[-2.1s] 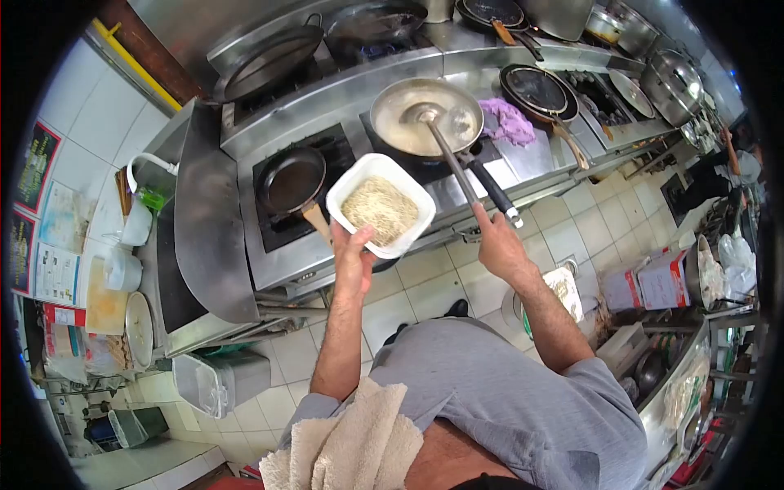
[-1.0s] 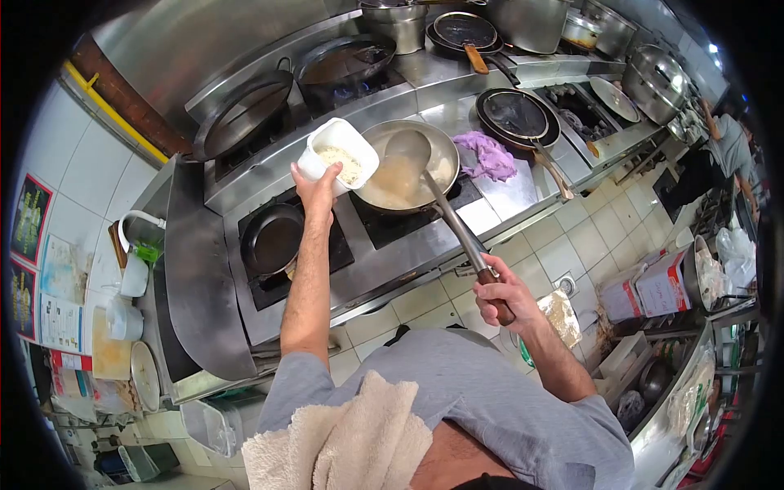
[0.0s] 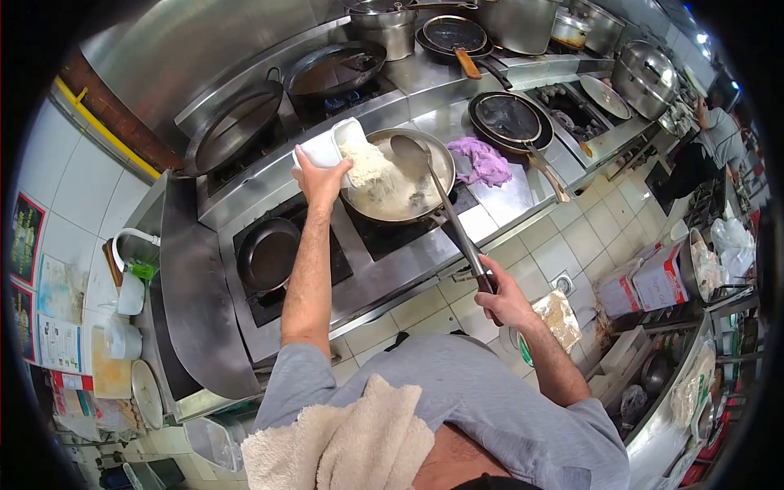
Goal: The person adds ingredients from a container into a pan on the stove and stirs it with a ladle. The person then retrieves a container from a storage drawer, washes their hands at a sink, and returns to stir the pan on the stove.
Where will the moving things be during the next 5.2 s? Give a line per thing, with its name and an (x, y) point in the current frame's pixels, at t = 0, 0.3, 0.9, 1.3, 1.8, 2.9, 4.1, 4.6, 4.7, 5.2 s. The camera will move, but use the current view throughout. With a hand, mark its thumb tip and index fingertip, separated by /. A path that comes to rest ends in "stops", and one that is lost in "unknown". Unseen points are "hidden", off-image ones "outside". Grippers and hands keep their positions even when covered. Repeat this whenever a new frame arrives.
white plastic container: (332, 151) (327, 150) (323, 156) (308, 209) (312, 235) (319, 234) (313, 235) (314, 224) (314, 219) (331, 154)
long metal ladle with brown handle: (453, 220) (447, 225) (449, 221) (457, 202) (430, 231) (428, 239) (419, 222) (430, 225) (437, 223) (450, 213)
left hand: (349, 164)/(295, 147) (348, 164)/(291, 146) (316, 162)/(309, 172) (300, 225)/(286, 227) (305, 252)/(284, 260) (310, 250)/(289, 260) (306, 249)/(282, 260) (306, 238)/(283, 250) (305, 232)/(279, 244) (324, 163)/(291, 166)
right hand: (479, 299)/(480, 259) (464, 295)/(462, 261) (482, 296)/(476, 260) (493, 278)/(488, 237) (479, 275)/(469, 254) (458, 286)/(453, 262) (440, 276)/(437, 255) (479, 298)/(471, 263) (479, 303)/(473, 265) (482, 300)/(479, 259)

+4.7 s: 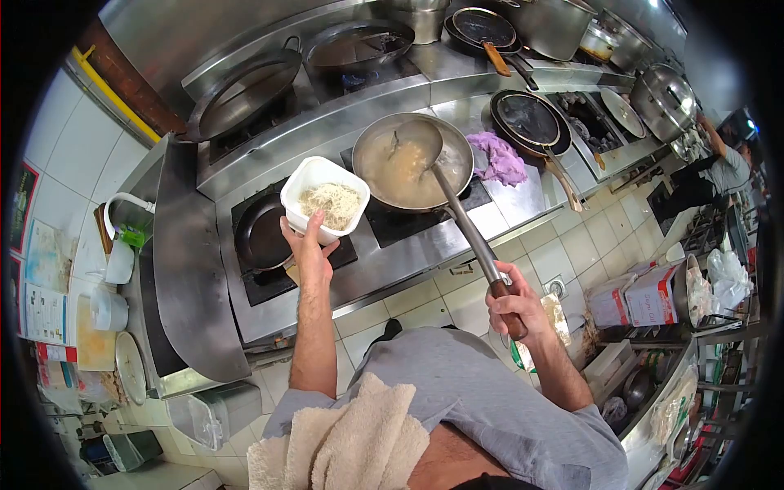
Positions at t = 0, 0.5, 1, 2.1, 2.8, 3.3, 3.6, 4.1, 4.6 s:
white plastic container: (325, 198) (351, 132) (346, 118) (327, 208) (355, 266) stops
long metal ladle with brown handle: (462, 219) (475, 210) (485, 218) (475, 220) (476, 224) (476, 230) (474, 249) (504, 244) (497, 212)
left hand: (318, 213)/(285, 221) (348, 140)/(307, 139) (368, 129)/(306, 115) (320, 226)/(312, 225) (360, 282)/(335, 287) (341, 293)/(337, 290) (357, 317)/(367, 309) (383, 341)/(377, 337) (420, 324)/(413, 322)
right hand: (497, 306)/(494, 266) (500, 303)/(499, 261) (503, 303)/(505, 263) (511, 311)/(506, 266) (528, 267)/(514, 245) (523, 318)/(511, 275) (543, 346)/(526, 295) (544, 313)/(533, 288) (531, 271)/(519, 234)

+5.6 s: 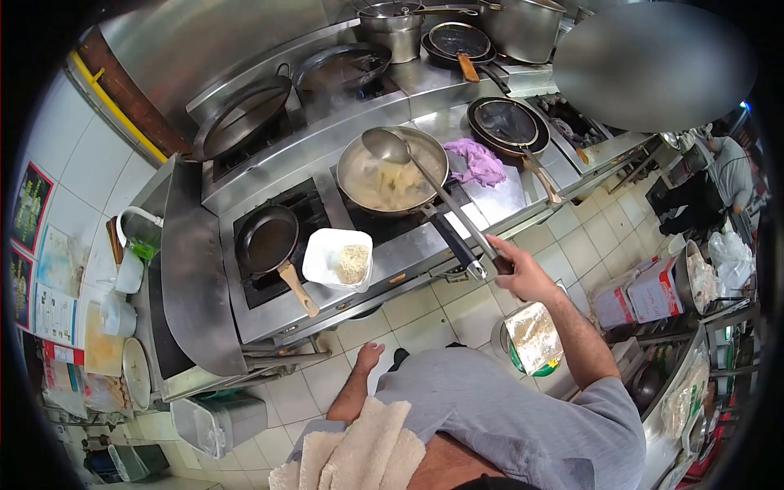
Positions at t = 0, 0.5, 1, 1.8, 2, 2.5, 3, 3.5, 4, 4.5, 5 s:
long metal ladle with brown handle: (447, 201) (446, 202) (458, 203) (461, 184) stops
mesh skimmer with wooden handle: (463, 54) (463, 54) (463, 54) (463, 54) (463, 54) (479, 46) (527, 22) (400, 9) (386, 41) (376, 56) (362, 45)
left hand: (382, 346)/(374, 344) (374, 355)/(367, 357) (432, 295)/(422, 293) (422, 330)/(417, 332) (409, 350)/(409, 360) (447, 339)/(440, 346) (416, 332)/(410, 338) (425, 346)/(420, 354) (438, 357)/(429, 361) (430, 350)/(424, 359) (438, 354)/(433, 362)
right hand: (501, 282)/(489, 242) (484, 252)/(475, 229) (520, 251)/(500, 224) (508, 197)/(502, 174) (489, 96)/(481, 107) (482, 65)/(484, 67) (555, 82)/(554, 78) (468, 68)/(455, 49) (450, 65)/(440, 58) (435, 54)/(434, 55) (418, 52)/(416, 54)

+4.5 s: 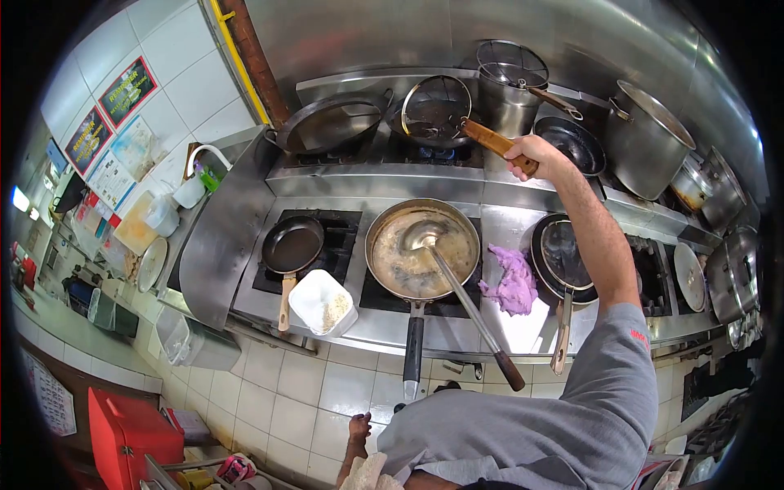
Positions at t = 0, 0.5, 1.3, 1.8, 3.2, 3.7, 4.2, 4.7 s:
mesh skimmer with wooden handle: (463, 125) (454, 108) (459, 109) (456, 107) hidden hidden hidden hidden
left hand: (370, 413)/(364, 415) (373, 420)/(368, 423) (372, 421)/(366, 422) (362, 429)/(357, 431) outside stops
right hand: (506, 154)/(508, 153) (489, 144)/(488, 144) (488, 129)/(485, 132) (473, 139)/(473, 142) unknown

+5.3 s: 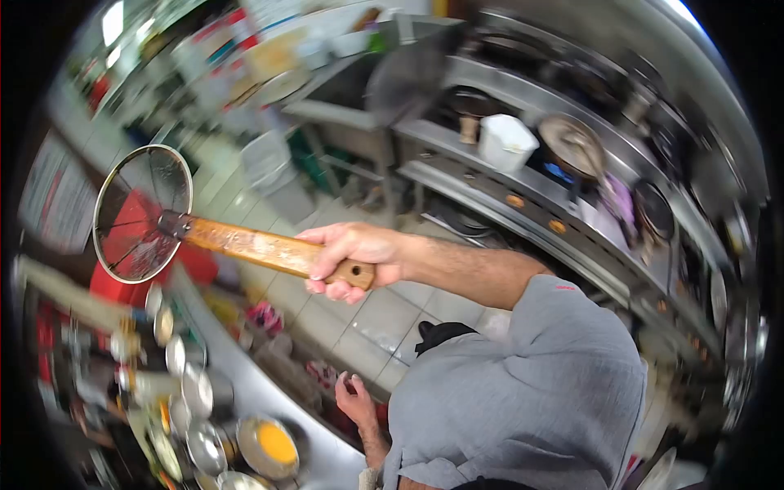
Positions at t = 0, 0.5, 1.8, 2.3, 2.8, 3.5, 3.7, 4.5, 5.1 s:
mesh skimmer with wooden handle: (186, 228) (622, 131) (669, 149) stops
left hand: (355, 377)/(346, 374) (458, 272)/(453, 265) (508, 140)/(485, 152) (510, 141)/(487, 151) (510, 143)/(485, 151) (507, 142)/(481, 151) (506, 145)/(478, 154) (510, 150)/(481, 153) (513, 147)/(483, 152)
right hand: (315, 272)/(284, 256) (655, 188)/(650, 186) (612, 220)/(618, 198) (603, 177)/(592, 176) (603, 200)/(605, 194) (600, 177)/(594, 176) (600, 181)/(593, 180) (600, 202)/(606, 197) (601, 188)/(599, 185)

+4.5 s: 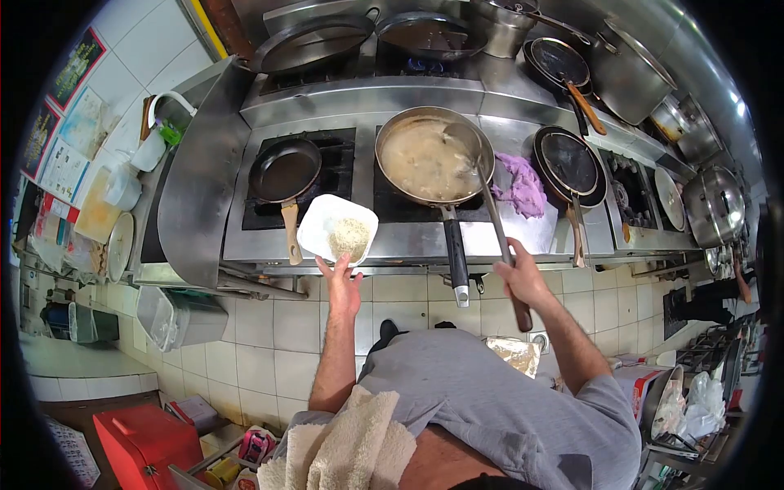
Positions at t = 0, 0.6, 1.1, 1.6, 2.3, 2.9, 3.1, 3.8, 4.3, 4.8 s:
white plastic container: (338, 230) (341, 230) (342, 230) (343, 231) (348, 230) (345, 220) (341, 208) (384, 142) (431, 108) (406, 107)
long metal ladle with brown handle: (495, 220) (479, 226) (494, 193) (465, 214) (489, 223) (507, 194) (484, 219) (501, 222) (521, 218) (515, 210)
left hand: (347, 256)/(320, 257) (348, 253)/(321, 256) (348, 253)/(320, 257) (348, 254)/(322, 257) (351, 257)/(324, 257) (347, 249)/(313, 248) (340, 238)/(305, 238) (367, 167)/(316, 162) (403, 137)/(345, 116) (386, 126)/(333, 118)
right hand: (498, 268)/(506, 241) (494, 273)/(491, 253) (512, 243)/(513, 211) (480, 246)/(474, 229) (510, 268)/(502, 247) (525, 246)/(525, 213) (489, 263)/(494, 239) (507, 271)/(506, 244) (521, 266)/(522, 238) (518, 258)/(528, 225)

